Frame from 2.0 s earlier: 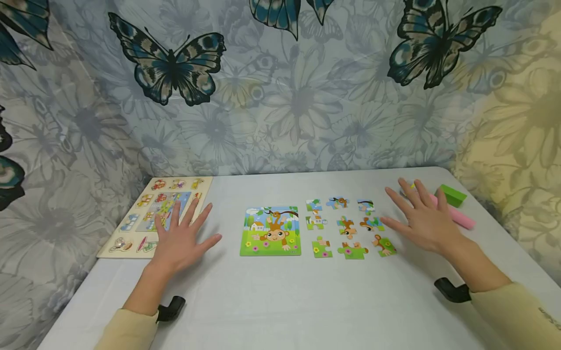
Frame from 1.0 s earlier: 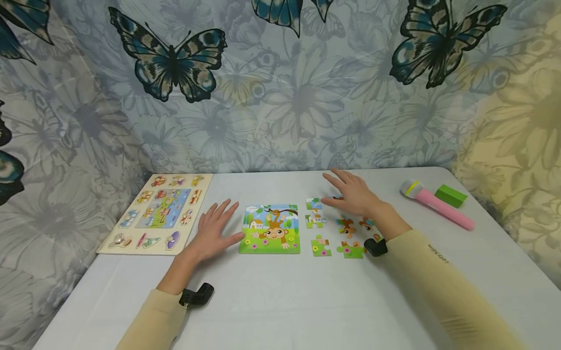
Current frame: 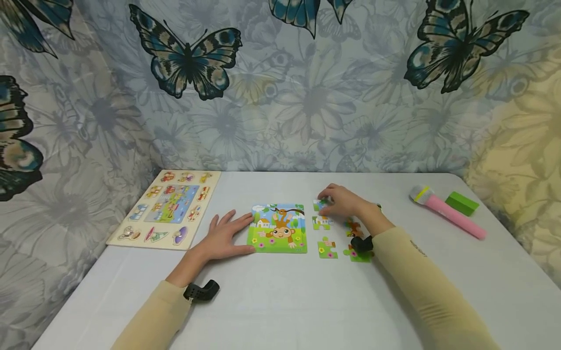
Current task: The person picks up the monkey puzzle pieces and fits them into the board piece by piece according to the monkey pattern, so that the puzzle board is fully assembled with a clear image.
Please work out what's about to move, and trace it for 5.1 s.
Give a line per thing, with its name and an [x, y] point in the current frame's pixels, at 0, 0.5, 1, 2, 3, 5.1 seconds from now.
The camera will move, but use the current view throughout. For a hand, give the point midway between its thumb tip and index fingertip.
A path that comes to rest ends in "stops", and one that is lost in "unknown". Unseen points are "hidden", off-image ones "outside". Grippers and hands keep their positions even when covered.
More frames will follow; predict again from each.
puzzle corner piece with white cloud: [320, 204] [322, 204] [322, 204] [274, 211] [262, 211] [261, 211]
right hand: [326, 206] [329, 206] [332, 200] [284, 205] [272, 209] [307, 200]

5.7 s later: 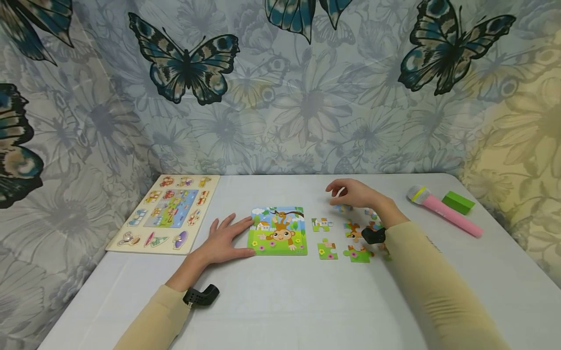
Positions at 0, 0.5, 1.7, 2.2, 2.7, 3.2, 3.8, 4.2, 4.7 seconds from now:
puzzle edge piece with branch and monkey tail: [342, 208] [342, 208] [337, 204] [313, 204] [288, 208] [276, 212] stops
right hand: [337, 197] [350, 199] [346, 199] [322, 200] [297, 203] [286, 209] [285, 211] [285, 213] [283, 218]

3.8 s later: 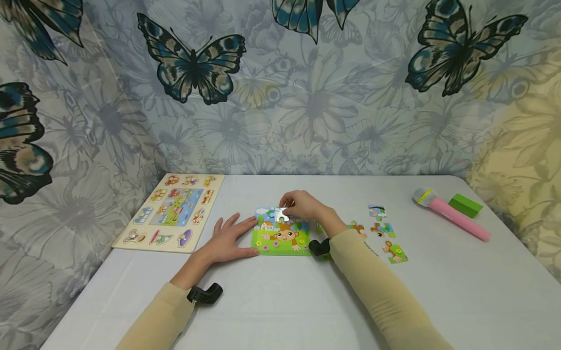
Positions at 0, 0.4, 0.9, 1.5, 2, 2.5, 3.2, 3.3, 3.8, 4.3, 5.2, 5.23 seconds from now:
right hand: [289, 211] [289, 214] [287, 219] [286, 219] [284, 219] [284, 218] [308, 209] [313, 208] [342, 204] [369, 206] [383, 212] [383, 212]

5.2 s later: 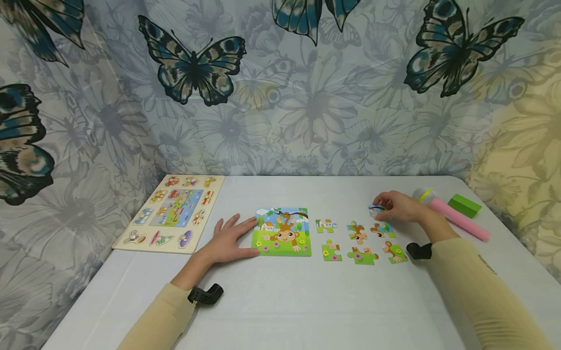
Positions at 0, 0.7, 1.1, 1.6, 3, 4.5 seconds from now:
puzzle corner piece with dark branch: [377, 211] [376, 207] [355, 207] [323, 206] [300, 214] [299, 214]
right hand: [383, 212] [384, 204] [362, 203] [330, 203] [302, 215] [325, 217]

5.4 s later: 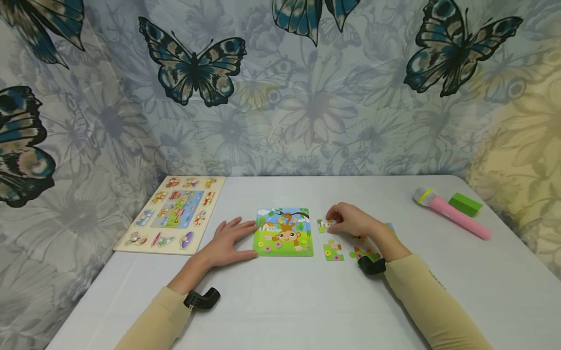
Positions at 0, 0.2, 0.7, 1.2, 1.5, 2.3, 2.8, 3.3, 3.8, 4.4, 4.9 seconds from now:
puzzle edge piece with white house: [328, 226] [328, 225] [328, 225] [319, 224] [302, 223] [273, 225] [269, 229] stops
right hand: [335, 225] [336, 225] [339, 221] [330, 216] [312, 216] [285, 220] [279, 225] [278, 229] [278, 233] [280, 230] [297, 223]

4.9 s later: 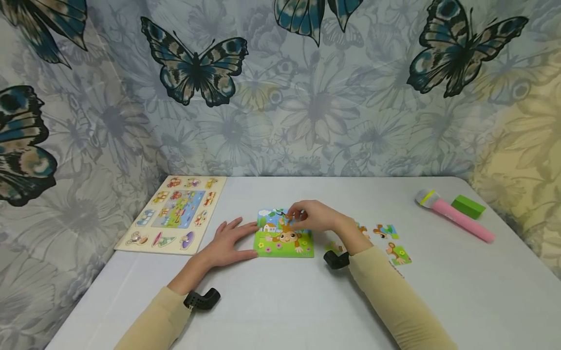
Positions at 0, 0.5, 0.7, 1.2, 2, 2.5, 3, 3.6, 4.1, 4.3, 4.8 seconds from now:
puzzle piece with monkey face: [361, 230] [361, 230] [361, 230] [361, 230] [360, 231] [360, 229] [359, 230] [334, 229] [304, 230] [295, 231] [287, 232]
right hand: [298, 224] [329, 224] [340, 225] [359, 227] [364, 231] [366, 225] [366, 223] [341, 219] [310, 221] [301, 221] [291, 221]

